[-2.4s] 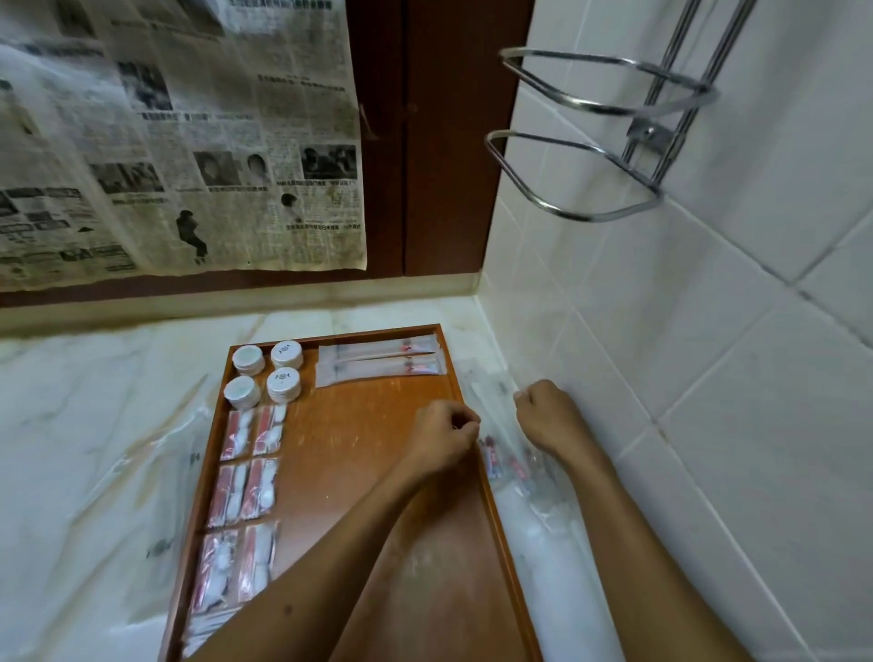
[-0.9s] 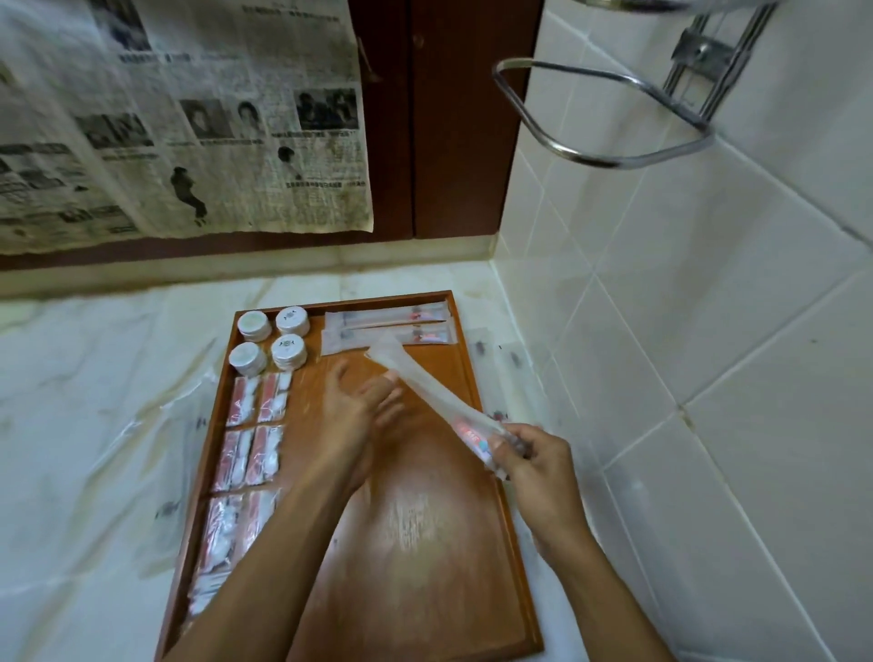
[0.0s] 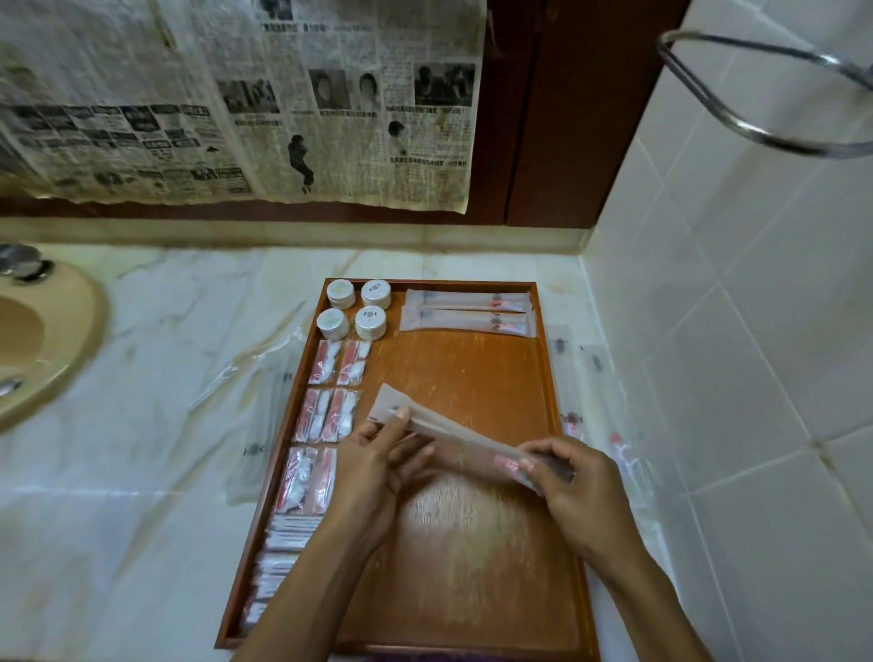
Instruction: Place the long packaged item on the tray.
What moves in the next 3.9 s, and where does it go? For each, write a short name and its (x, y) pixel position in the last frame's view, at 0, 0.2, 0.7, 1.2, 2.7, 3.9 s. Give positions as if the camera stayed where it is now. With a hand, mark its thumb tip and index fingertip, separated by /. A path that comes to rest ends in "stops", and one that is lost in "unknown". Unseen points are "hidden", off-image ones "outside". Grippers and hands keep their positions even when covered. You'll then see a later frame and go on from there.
long frosted toothbrush packet: (457, 437) (456, 444) (454, 437) (451, 446) (450, 438) (457, 472)
left hand: (409, 413)/(415, 415) (404, 409)/(410, 414) (405, 436)/(404, 400) (480, 466)/(483, 462) (461, 421)/(465, 425) (396, 415)/(404, 422)
right hand: (518, 461)/(512, 456) (526, 465)/(509, 450) (526, 457)/(525, 431) (508, 460)/(495, 462) (503, 480)/(499, 479) (494, 487)/(492, 502)

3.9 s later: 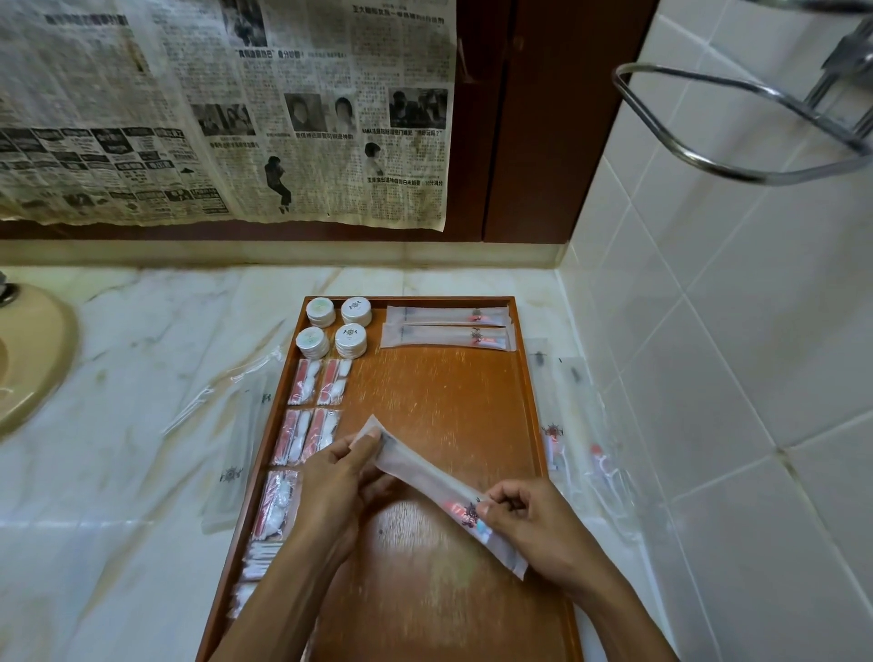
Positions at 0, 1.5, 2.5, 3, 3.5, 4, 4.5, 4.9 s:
long frosted toothbrush packet: (439, 491) (460, 482) (446, 443) (467, 434) (440, 432) (439, 422) stops
left hand: (377, 435)/(385, 441) (401, 453)/(407, 459) (375, 421)/(384, 434) (398, 442)/(400, 448) (366, 436)/(376, 438) (371, 434)/(383, 435) (366, 426)/(377, 425) (372, 438)/(380, 425)
right hand: (477, 505)/(475, 521) (505, 490)/(503, 490) (523, 441)/(509, 438) (466, 433)/(478, 427) (450, 428)/(459, 425) (442, 426)/(453, 418) (468, 411)/(458, 407) (463, 412)/(461, 415)

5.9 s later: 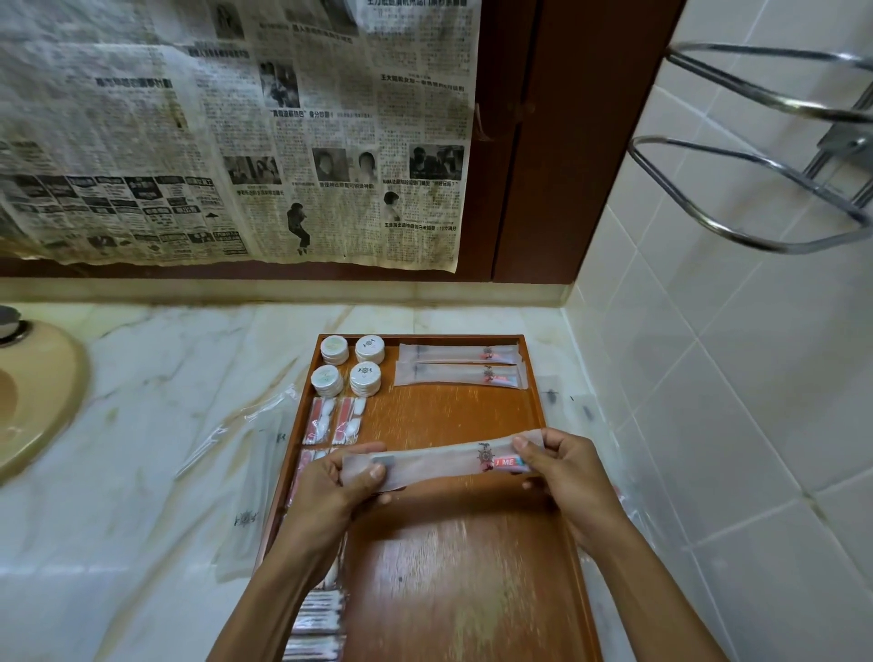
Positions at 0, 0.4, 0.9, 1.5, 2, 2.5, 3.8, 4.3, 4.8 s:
long frosted toothbrush packet: (442, 461) (447, 466) (420, 468) (418, 505) (415, 496) (423, 499) (447, 480) (456, 480) (444, 468)
left hand: (385, 469)/(388, 451) (388, 476)/(390, 446) (363, 446)/(371, 434) (381, 459)/(390, 453) (358, 452)/(377, 440) (373, 455)/(387, 449) (374, 465)/(386, 462) (382, 465)/(393, 464) (372, 458)/(385, 461)
right hand: (515, 437)/(506, 439) (519, 444)/(507, 455) (488, 474)/(487, 486) (460, 545)/(475, 562) (464, 522)/(477, 561) (475, 524)/(484, 561) (497, 487)/(492, 484) (449, 497)/(456, 488) (497, 458)/(483, 465)

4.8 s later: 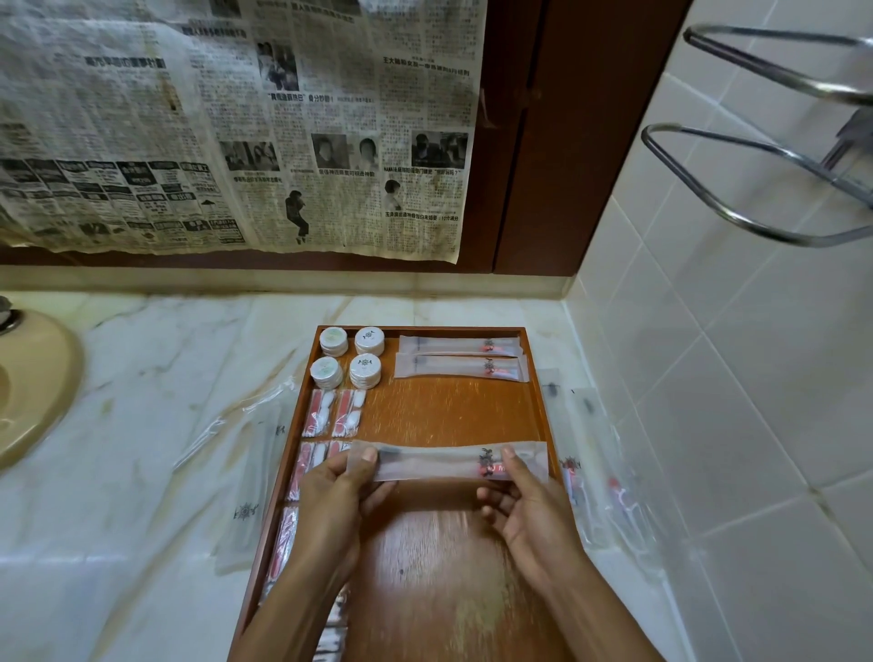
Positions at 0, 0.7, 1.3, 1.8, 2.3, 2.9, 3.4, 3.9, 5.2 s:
long frosted toothbrush packet: (447, 461) (463, 424) (462, 398) (461, 396) (467, 391) (460, 391) stops
long frosted toothbrush packet: (603, 449) (603, 449) hidden hidden hidden hidden (505, 436) (440, 461) (449, 486)
wrapped white dental floss pick: hidden hidden hidden hidden hidden hidden (563, 562) (540, 549) (540, 549)
left hand: (373, 451)/(386, 453) (398, 409)/(399, 412) (392, 374)/(393, 389) (393, 378)/(389, 388) (398, 370)/(393, 385) (480, 446)/(477, 451) (506, 416)/(504, 420) (404, 444)/(407, 442) (392, 481)/(389, 458)
right hand: (500, 451)/(485, 458) (533, 416)/(526, 421) (526, 385)/(535, 388) (517, 382)/(535, 381) (581, 389)/(587, 380) (614, 454)/(613, 466) (525, 457)/(521, 454) (548, 471)/(545, 463) (499, 514)/(503, 477)

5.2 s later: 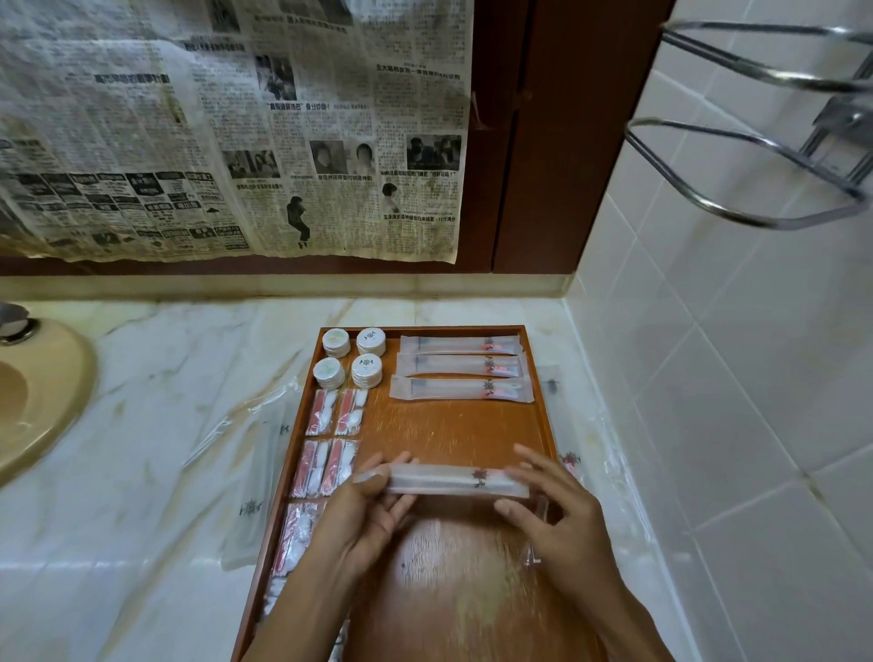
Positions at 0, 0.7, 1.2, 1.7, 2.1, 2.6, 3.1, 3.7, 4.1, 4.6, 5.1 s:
long frosted toothbrush packet: (447, 479) (429, 480) (419, 479) (446, 483) (453, 487) (455, 502) (418, 499) (408, 477) (417, 481) (406, 477) (397, 484)
wrapped white dental floss pick: (532, 543) (528, 532) (526, 526) hidden hidden hidden hidden hidden hidden hidden hidden
left hand: (393, 477)/(390, 454) (447, 485)/(447, 483) (433, 473)/(429, 475) (460, 488)/(456, 486) (463, 494)/(469, 499) (460, 517)/(470, 510) (427, 517)/(433, 504) (443, 507)/(445, 515) (439, 520)/(437, 526) (427, 497)/(431, 514) (417, 503)/(420, 506)
right hand: (496, 506)/(500, 470) (495, 497)/(490, 491) (512, 516)/(525, 528) (606, 492)/(622, 486) (597, 502)/(599, 487) (513, 537)/(503, 544) (468, 539)/(464, 538) (449, 527)/(452, 532) (438, 540)/(452, 545) (449, 525)/(440, 527) (436, 527)/(429, 542)

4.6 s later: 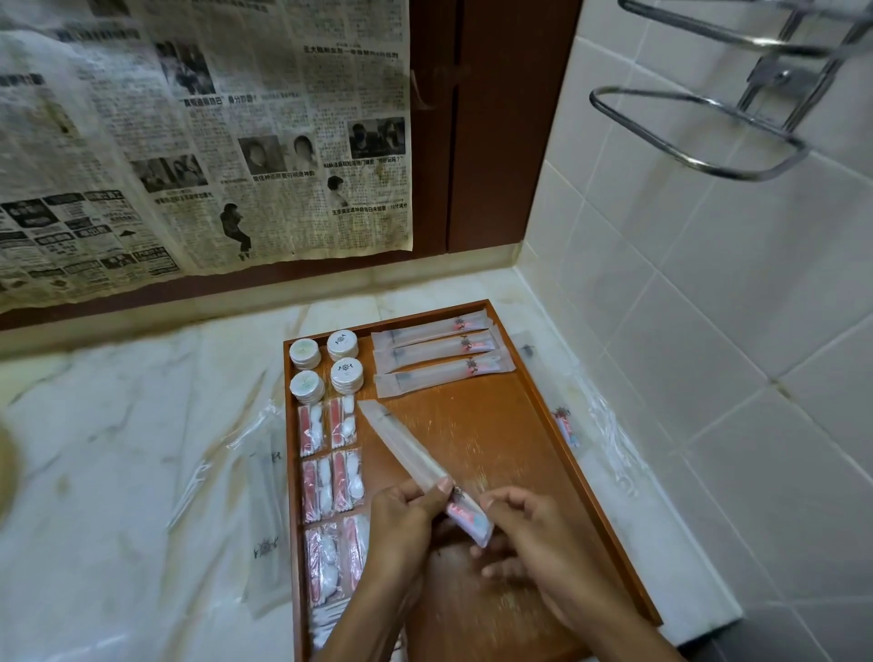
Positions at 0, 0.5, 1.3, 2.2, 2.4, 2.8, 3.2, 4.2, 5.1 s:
long frosted toothbrush packet: (426, 471) (418, 480) (426, 490) (453, 474) (446, 469) (444, 474) (447, 471) (457, 400) (456, 396)
left hand: (450, 484)/(459, 499) (441, 492)/(444, 494) (368, 447)/(381, 457) (375, 464)/(392, 468) (364, 463)/(380, 468) (357, 463)/(371, 471) (373, 463)/(385, 470) (392, 402)/(395, 415) (384, 394)/(390, 405)
right hand: (481, 504)/(472, 509) (470, 510)/(464, 526) (485, 518)/(478, 523) (457, 479)/(458, 474) (470, 462)/(460, 470) (490, 457)/(480, 461) (496, 456)/(486, 462) (519, 370)/(521, 382) (507, 365)/(518, 366)

